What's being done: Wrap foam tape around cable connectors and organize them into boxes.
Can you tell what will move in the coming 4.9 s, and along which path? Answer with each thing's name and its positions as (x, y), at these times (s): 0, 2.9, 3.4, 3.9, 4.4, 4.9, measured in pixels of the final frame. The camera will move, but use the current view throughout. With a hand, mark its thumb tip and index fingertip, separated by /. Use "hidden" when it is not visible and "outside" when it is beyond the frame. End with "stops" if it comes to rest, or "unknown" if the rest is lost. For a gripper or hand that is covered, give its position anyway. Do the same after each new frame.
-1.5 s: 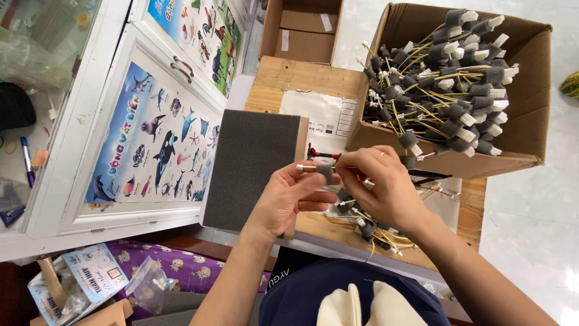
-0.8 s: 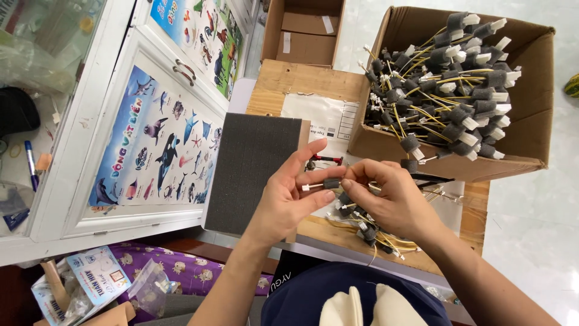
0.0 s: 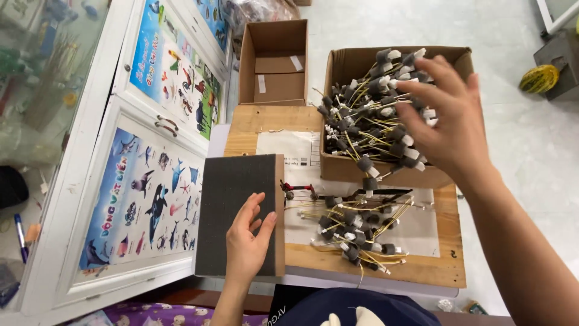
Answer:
teal box of rubber bands: hidden outside outside outside (510, 222) (522, 236)
left hand: (274, 213)/(261, 194) outside outside (453, 209)/(458, 208) (434, 192)/(426, 189) (448, 177)/(459, 173)

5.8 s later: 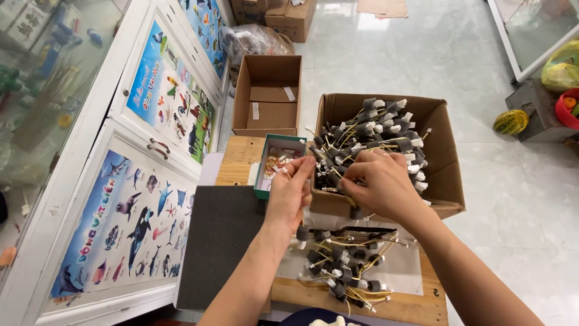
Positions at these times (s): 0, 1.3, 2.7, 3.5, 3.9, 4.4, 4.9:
bunch of foam-wrapped yellow cables: (296, 201) (299, 230) (339, 187) (343, 180) (333, 198) (333, 194) (336, 191)
left hand: (314, 162)/(316, 162) (322, 232)/(325, 231) (327, 146)/(345, 158) (326, 145)/(341, 163) (335, 156)/(345, 164) (345, 153)/(348, 163) (327, 149)/(342, 158)
right hand: (345, 185)/(351, 186) (366, 228)/(362, 224) (371, 166)/(366, 162) (361, 167)/(364, 163) (374, 167)/(372, 160) (371, 166)/(370, 150) (382, 163)/(376, 147)

